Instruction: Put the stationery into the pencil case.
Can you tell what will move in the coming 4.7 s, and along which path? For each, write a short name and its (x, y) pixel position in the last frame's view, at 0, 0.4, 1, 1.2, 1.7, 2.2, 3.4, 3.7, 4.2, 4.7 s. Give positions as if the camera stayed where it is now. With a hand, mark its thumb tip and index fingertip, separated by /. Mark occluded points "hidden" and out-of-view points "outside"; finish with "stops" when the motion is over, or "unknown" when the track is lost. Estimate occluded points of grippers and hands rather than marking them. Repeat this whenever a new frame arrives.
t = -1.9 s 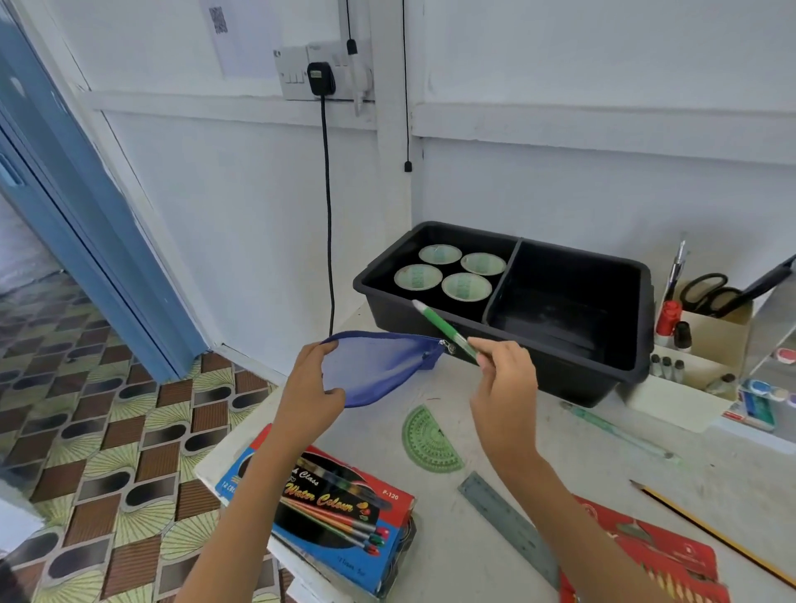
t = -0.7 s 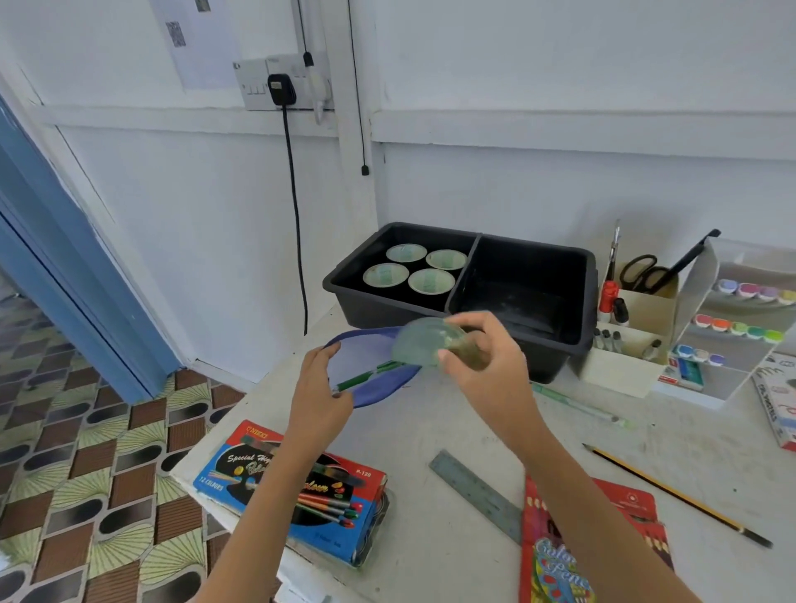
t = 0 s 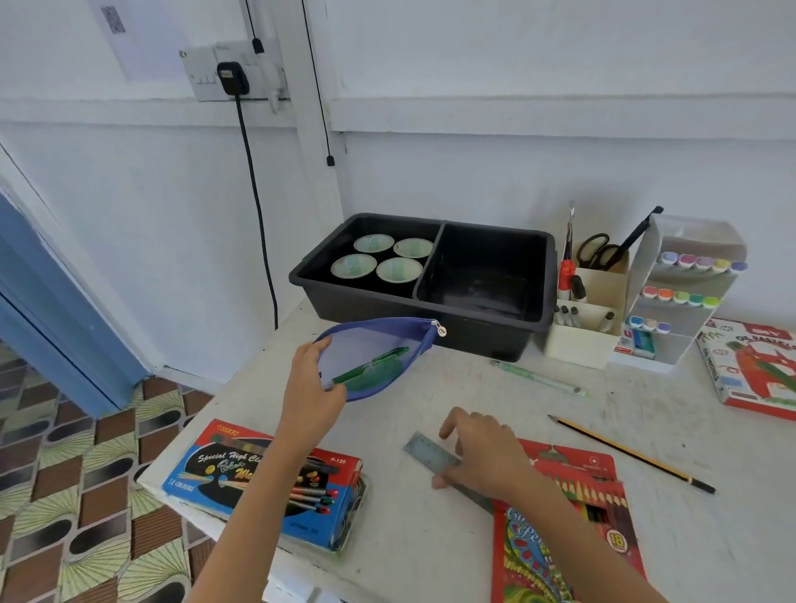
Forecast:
blue mesh pencil case: (373, 356) (373, 363) (419, 372) (429, 373) (464, 371) (525, 374) (758, 439) outside outside outside
green and white pen: (368, 366) (369, 373) (416, 386) (425, 382) (455, 380) hidden hidden hidden hidden hidden
green protractor: (377, 374) (375, 384) (423, 397) (435, 392) (469, 390) (533, 397) hidden hidden hidden hidden
metal ruler: (450, 471) (458, 434) (440, 383) hidden hidden hidden hidden hidden hidden hidden
pale green mechanical pencil: (539, 377) (539, 377) (539, 377) (518, 367) (583, 351) (525, 383) hidden hidden hidden hidden
yellow and black pencil: (632, 453) (632, 453) (632, 453) (632, 453) (632, 453) (632, 453) (749, 451) outside outside outside
left hand: (343, 379)/(329, 335) (343, 387)/(331, 343) (396, 391)/(393, 350) (391, 392)/(389, 350) (425, 387)/(424, 343) (482, 386)/(486, 339) (704, 446)/(699, 387) (769, 472)/(760, 407) outside outside
right hand: (427, 478)/(440, 431) (434, 409)/(441, 402) (422, 367)/(420, 352) (536, 343)/(531, 346) (589, 359)/(585, 348) (622, 434)/(609, 408) outside outside outside outside

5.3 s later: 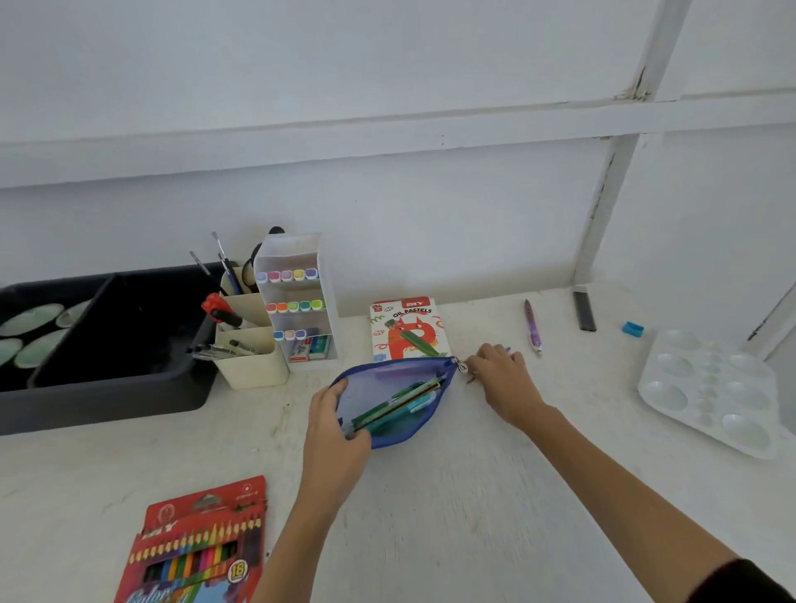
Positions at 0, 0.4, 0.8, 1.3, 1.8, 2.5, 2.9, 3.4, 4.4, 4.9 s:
blue mesh pencil case: (392, 399) (422, 392) (454, 386) (470, 369) (505, 356) (501, 349) (509, 348) (524, 340) (498, 370) (461, 379)
yellow and black pencil: (399, 404) (438, 392) (491, 375) (528, 360) hidden hidden hidden hidden hidden hidden
teal pen: (405, 410) (442, 403) (484, 385) (516, 373) (563, 356) (556, 344) hidden hidden hidden hidden
blue and silver compass: (490, 362) (452, 344) (478, 385) (504, 371) hidden hidden hidden hidden hidden hidden
purple pen: (532, 326) (532, 326) (532, 317) (535, 271) (519, 345) (516, 341) (535, 334) (558, 324) hidden hidden
flat black pencil lead case: (583, 310) (583, 310) (583, 310) (583, 310) (583, 310) (570, 294) (552, 309) (554, 335) hidden hidden
left hand: (362, 427)/(346, 376) (407, 413)/(390, 366) (444, 403)/(424, 359) (477, 389)/(449, 348) (525, 363)/(499, 327) (520, 357)/(489, 326) (534, 348)/(508, 314) (543, 344)/(510, 315) (564, 334)/(541, 312) (559, 324)/(548, 329)
right hand: (488, 369)/(463, 351) (449, 340)/(440, 335) (540, 323)/(539, 317) (541, 292)/(540, 285) (558, 329)/(545, 326) (571, 300)/(579, 294) (562, 309)/(549, 298) (633, 330)/(617, 320) (564, 343)/(558, 330) (555, 356)/(553, 345)

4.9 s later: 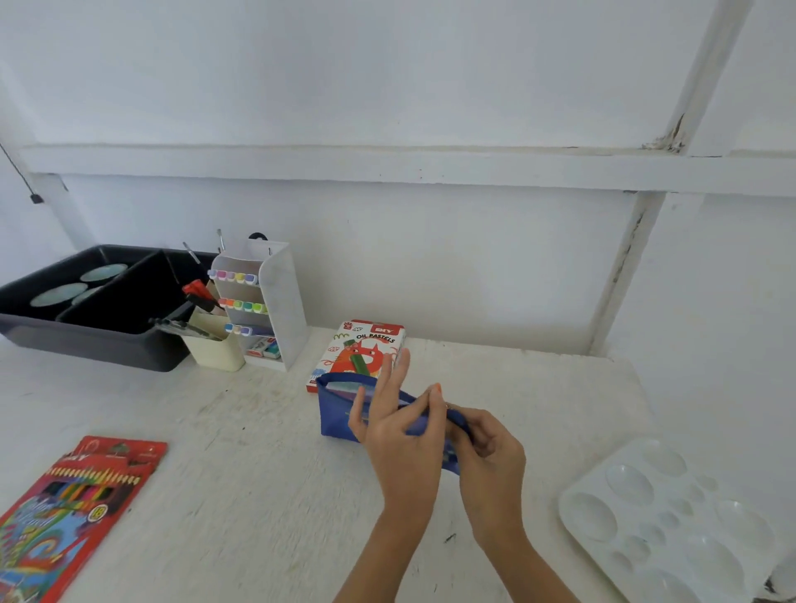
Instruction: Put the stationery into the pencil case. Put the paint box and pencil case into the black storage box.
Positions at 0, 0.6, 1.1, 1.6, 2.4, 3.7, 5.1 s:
blue mesh pencil case: (373, 416) (321, 454) (278, 459) (268, 453) stops
blue and red watercolour box: hidden outside outside outside outside (77, 294) (182, 303)
clear plastic paint set: hidden outside outside outside outside outside (152, 301)
left hand: (440, 388)/(439, 389) (219, 410)/(231, 411) (196, 488)/(186, 464) outside outside outside (151, 312)/(145, 309)
right hand: (448, 423)/(441, 409) (395, 423)/(390, 419) (327, 443)/(340, 413) outside outside (73, 301)/(101, 291) (164, 325)/(194, 308)

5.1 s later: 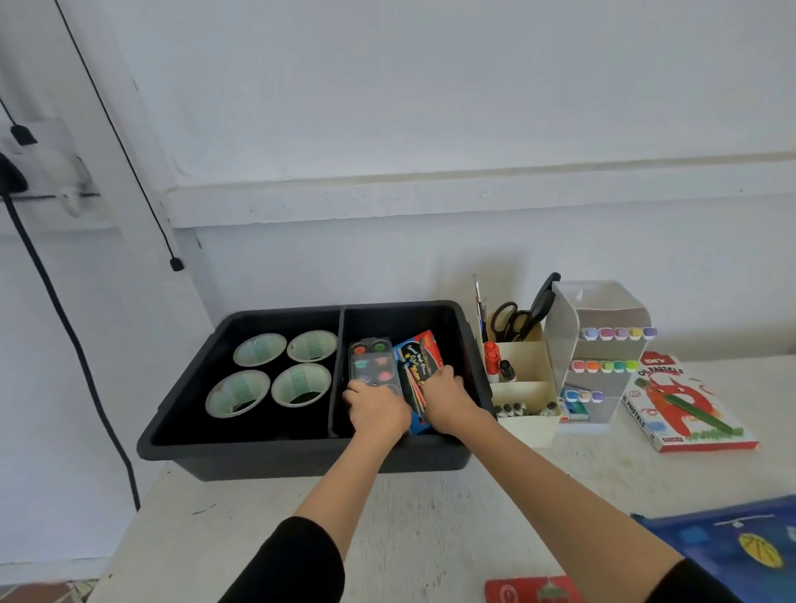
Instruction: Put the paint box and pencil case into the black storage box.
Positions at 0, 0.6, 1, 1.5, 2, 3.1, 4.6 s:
blue mesh pencil case: (736, 550) (736, 550) (736, 550) (736, 550) outside (466, 374) (428, 378)
left hand: (394, 393)/(366, 388) (399, 399)/(368, 376) (388, 367)/(380, 365) (635, 452)/(635, 457) (696, 521)/(682, 519) (444, 374)/(444, 372) (421, 395)/(429, 382)
right hand: (423, 406)/(438, 376) (412, 413)/(424, 373) (423, 363)/(419, 363) (721, 438)/(703, 441) (785, 582)/(771, 542) (460, 397)/(479, 355) (450, 397)/(435, 387)

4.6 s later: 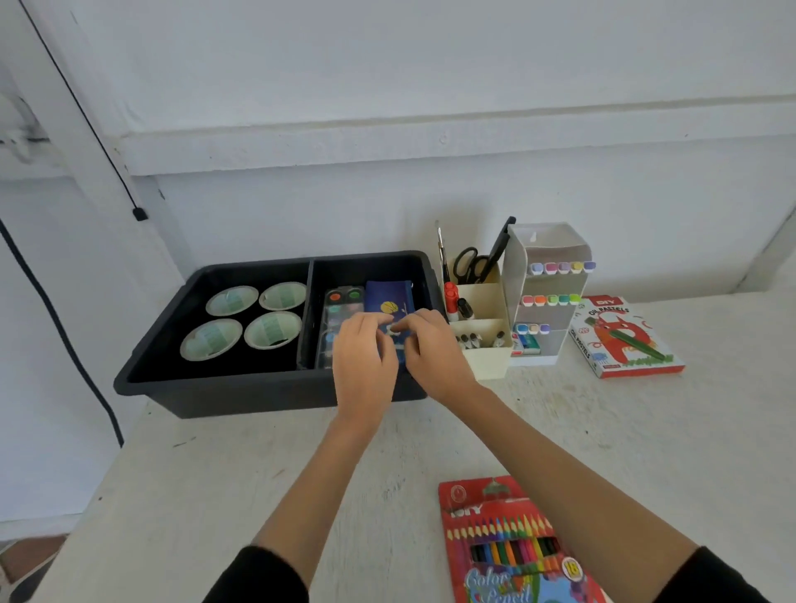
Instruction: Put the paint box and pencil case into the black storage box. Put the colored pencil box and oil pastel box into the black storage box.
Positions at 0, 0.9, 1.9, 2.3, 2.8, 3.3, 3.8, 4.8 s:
red colored pencil box: (512, 550) (516, 600) (588, 433) (601, 413) (565, 364) (377, 314) (342, 312) (375, 361)
oil pastel box: (624, 336) (624, 336) (624, 336) (627, 333) (699, 280) (603, 207) (398, 272) (353, 314)
left hand: (382, 330)/(390, 318) (510, 550)/(448, 538) (573, 381)/(548, 372) (587, 370)/(562, 353) (535, 339)/(527, 328) (328, 285)/(317, 279) (327, 269)/(329, 273) (360, 321)/(343, 296)
right hand: (410, 332)/(397, 325) (571, 464)/(549, 471) (626, 338)/(665, 337) (615, 339)/(641, 344) (708, 287)/(732, 280) (624, 225)/(647, 213) (416, 265)/(435, 253) (380, 311)/(392, 295)

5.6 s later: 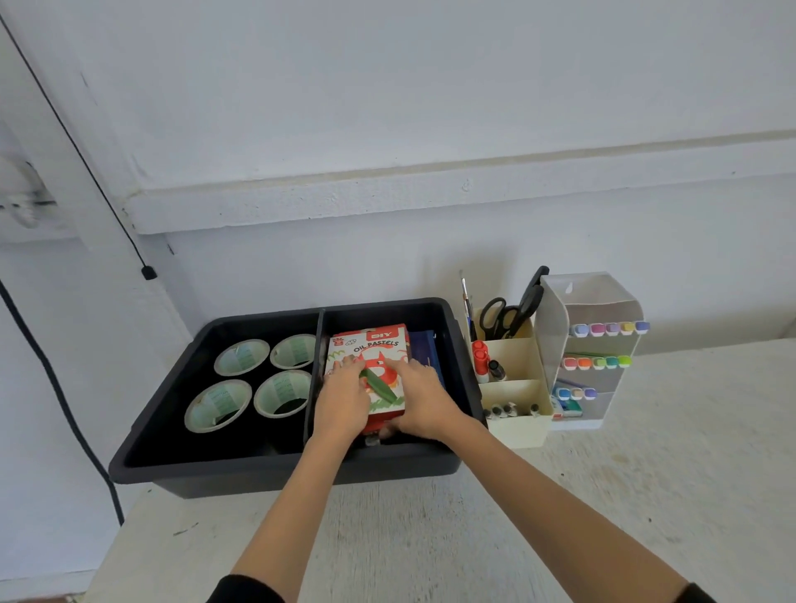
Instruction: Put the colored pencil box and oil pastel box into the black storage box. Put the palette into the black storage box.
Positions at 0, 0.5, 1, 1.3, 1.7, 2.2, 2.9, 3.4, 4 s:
white paint palette: outside outside outside outside outside outside (438, 270) (381, 376) (374, 358)
left hand: (359, 376)/(360, 353) (610, 351)/(635, 346) outside outside outside outside (463, 338)/(393, 255) (371, 394)/(355, 390) (370, 369)/(351, 345)
right hand: (371, 427)/(385, 357) (689, 379)/(672, 369) outside outside outside outside (483, 382)/(501, 277) (396, 424)/(407, 368) (388, 375)/(403, 346)

